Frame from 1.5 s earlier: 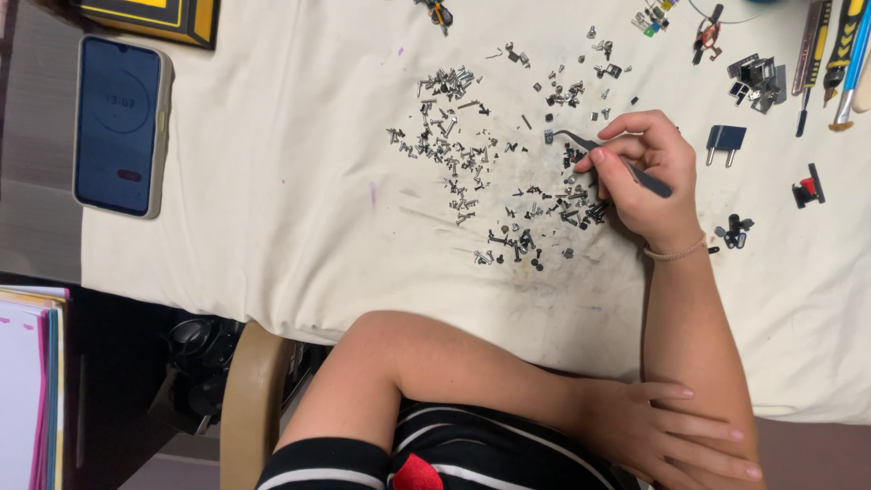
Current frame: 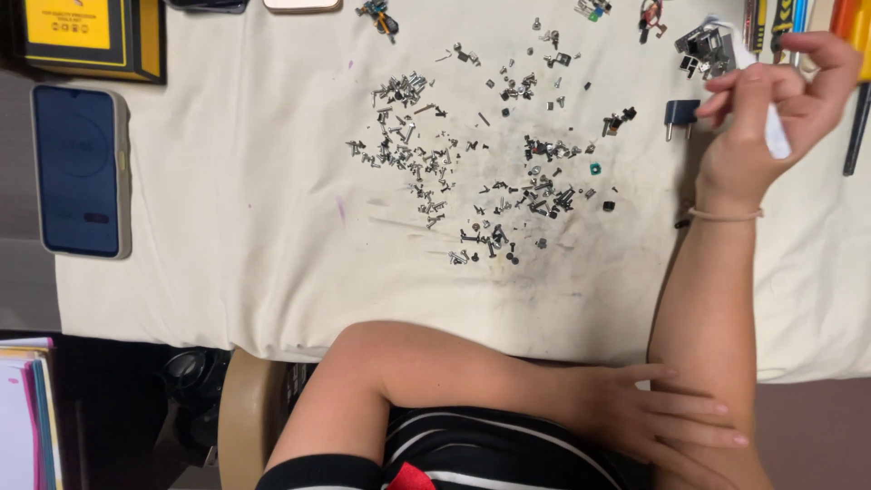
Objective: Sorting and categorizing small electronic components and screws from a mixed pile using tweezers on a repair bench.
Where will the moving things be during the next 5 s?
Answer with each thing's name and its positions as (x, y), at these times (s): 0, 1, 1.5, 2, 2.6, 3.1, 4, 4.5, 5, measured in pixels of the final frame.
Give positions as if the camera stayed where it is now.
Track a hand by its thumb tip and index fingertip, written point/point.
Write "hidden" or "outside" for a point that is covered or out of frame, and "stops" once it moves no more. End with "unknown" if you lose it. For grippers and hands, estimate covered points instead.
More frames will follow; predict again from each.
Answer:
curved metal tweezers: (757, 90) (564, 141) (534, 145) (536, 146) (780, 94) (565, 137) (553, 143) (547, 145) (560, 129)
left hand: (685, 457)/(725, 479) outside/(734, 454) (677, 483)/(734, 455) (674, 484)/(732, 456) (685, 461)/(724, 487) (674, 470)/(728, 466) (672, 458)/(728, 474) (672, 462)/(729, 467) (664, 489)/(728, 476)
right hand: (749, 70)/(780, 51) (555, 138)/(565, 124) (531, 144)/(536, 144) (532, 142)/(533, 158) (776, 90)/(766, 96) (559, 133)/(561, 146) (545, 139)/(551, 155) (538, 140)/(544, 156) (548, 126)/(550, 140)

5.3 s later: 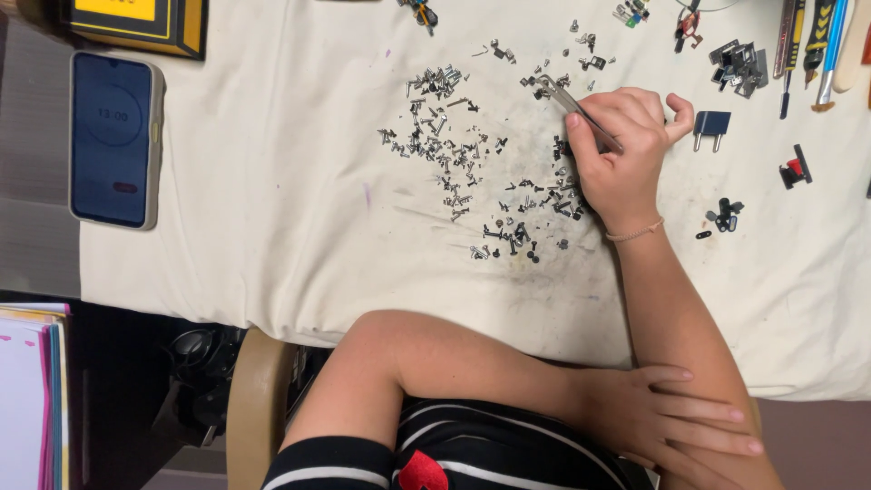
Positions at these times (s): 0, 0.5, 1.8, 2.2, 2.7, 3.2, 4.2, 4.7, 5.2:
curved metal tweezers: (581, 116) (578, 113) (586, 107) (591, 108) (755, 79) (799, 102) (669, 117) (796, 271) (779, 255)
small black oval button: (620, 89) (620, 89) (620, 89) (620, 89) (620, 89) (620, 89) (619, 89) (748, 217) hidden
left hand: outside/(742, 477) (672, 487)/(739, 478) (668, 484)/(745, 475) (679, 469)/(746, 480) (671, 437)/(737, 487) (706, 465)/outside (702, 460)/outside (668, 402)/(734, 425) (659, 384)/(692, 357)
right hand: (574, 114)/(574, 125) (569, 112)/(570, 122) (578, 103)/(571, 106) (581, 103)/(575, 111) (746, 82)/(743, 78) (792, 102)/(770, 107) (665, 112)/(651, 128) (793, 266)/(792, 271) (772, 248)/(749, 243)

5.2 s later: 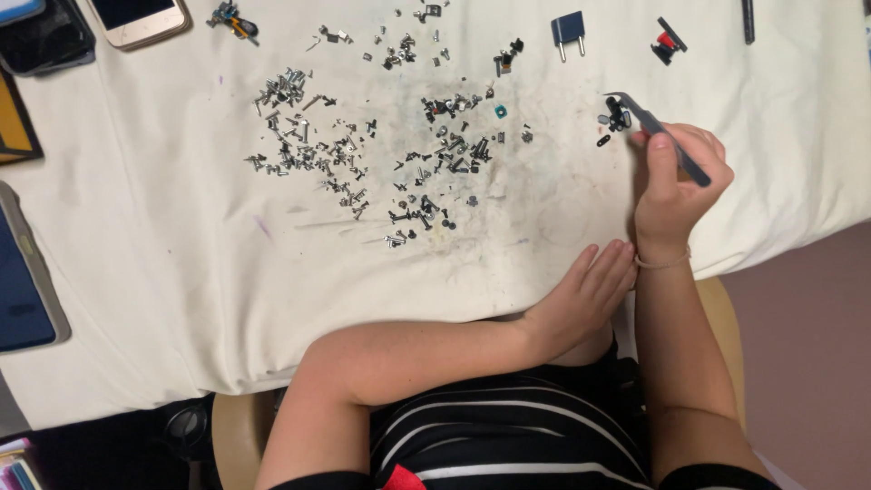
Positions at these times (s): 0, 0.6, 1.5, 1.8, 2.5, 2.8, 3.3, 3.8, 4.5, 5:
curved metal tweezers: (664, 137) (523, 94) (524, 91) (522, 92) (452, 12) outside (356, 38) (367, 30) outside outside
thin metal pin: (313, 44) (313, 44) (313, 44) (313, 44) (313, 44) (313, 44) (313, 44) (322, 26) hidden hidden
left hand: (615, 300)/(637, 263) (611, 316)/(629, 273) (612, 314)/(626, 274) (609, 309)/(624, 275) (614, 313)/(633, 275) (602, 323)/(624, 280) (599, 326)/(618, 297) (600, 330)/(621, 299) (609, 320)/(624, 281) (607, 313)/(619, 288)
right hand: (655, 133)/(635, 136) (512, 91)/(511, 101) (518, 86)/(511, 101) (513, 87)/(509, 106) (435, 5)/(435, 21) outside (343, 41)/(347, 46) (356, 26)/(359, 40) outside outside

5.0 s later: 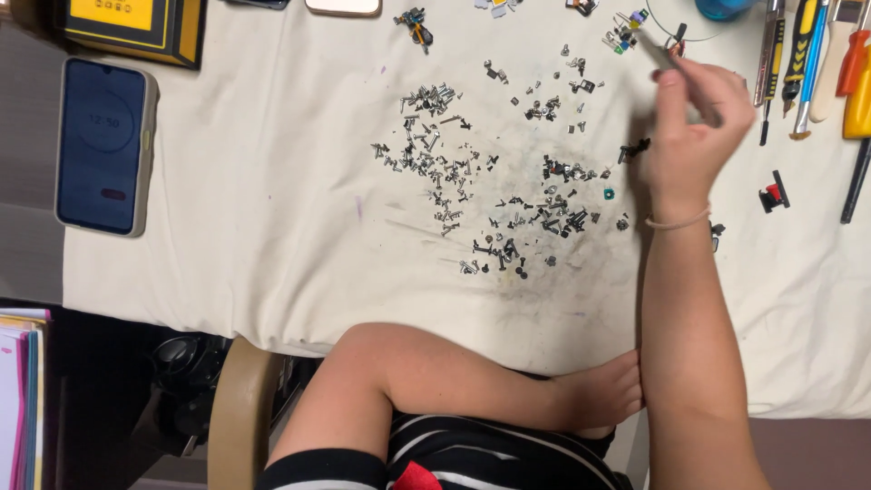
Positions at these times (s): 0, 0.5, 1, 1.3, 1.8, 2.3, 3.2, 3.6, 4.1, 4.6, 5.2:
curved metal tweezers: (679, 75) (549, 99) (821, 114) (813, 111) (561, 93) (542, 91) (574, 5) (576, 62) (576, 110) (740, 85) (789, 136)
left hand: (627, 407)/(643, 388) (616, 418)/(636, 394) (624, 419)/(645, 385) (627, 422)/(647, 388) (621, 419)/(637, 392) (618, 419)/(638, 394) (610, 409)/(633, 390) (611, 418)/(633, 399) (619, 418)/(635, 400) (622, 415)/(647, 392) (629, 414)/(665, 388)
right hand: (671, 73)/(663, 64) (542, 99)/(538, 104) (815, 115)/(788, 113) (818, 115)/(793, 109) (552, 94)/(550, 89) (533, 92)/(532, 97) outside (562, 52)/(558, 45) (562, 98)/(557, 102) (732, 69)/(720, 77) (789, 119)/(785, 118)

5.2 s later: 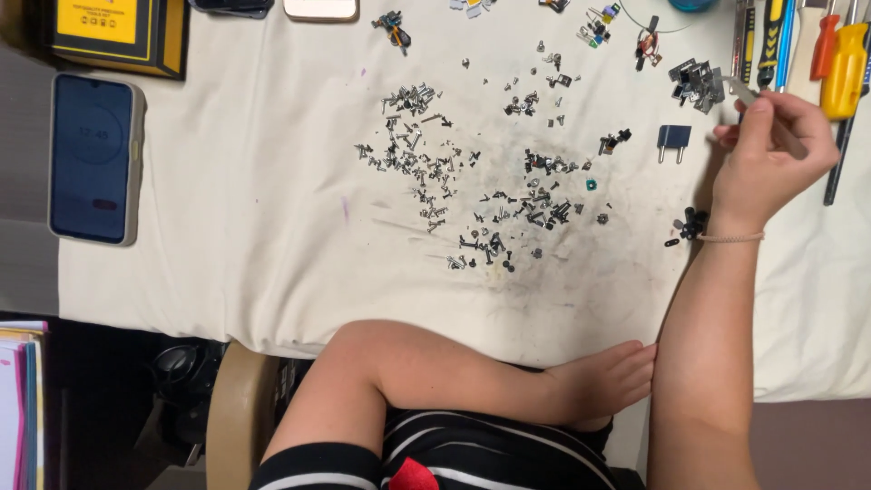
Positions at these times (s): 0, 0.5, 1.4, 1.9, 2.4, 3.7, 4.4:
curved metal tweezers: (766, 117) (607, 140) (780, 118) (703, 145) (671, 154) (679, 142) (636, 109)
black and copper flex component: (607, 143) (607, 143) (607, 143) (607, 143) (604, 141) (596, 126) (598, 128)
left hand: (626, 403)/(661, 376) (625, 404)/(653, 377) (632, 403)/(661, 369) (631, 404)/(653, 371) (630, 403)/(649, 372) (630, 402)/(652, 370) (671, 413)/(642, 391)
right hand: (765, 101)/(761, 100) (600, 125)/(596, 122) (785, 104)/(790, 87) (704, 132)/(701, 113) (671, 139)/(658, 132) (676, 123)/(674, 109) (598, 133)/(604, 122)

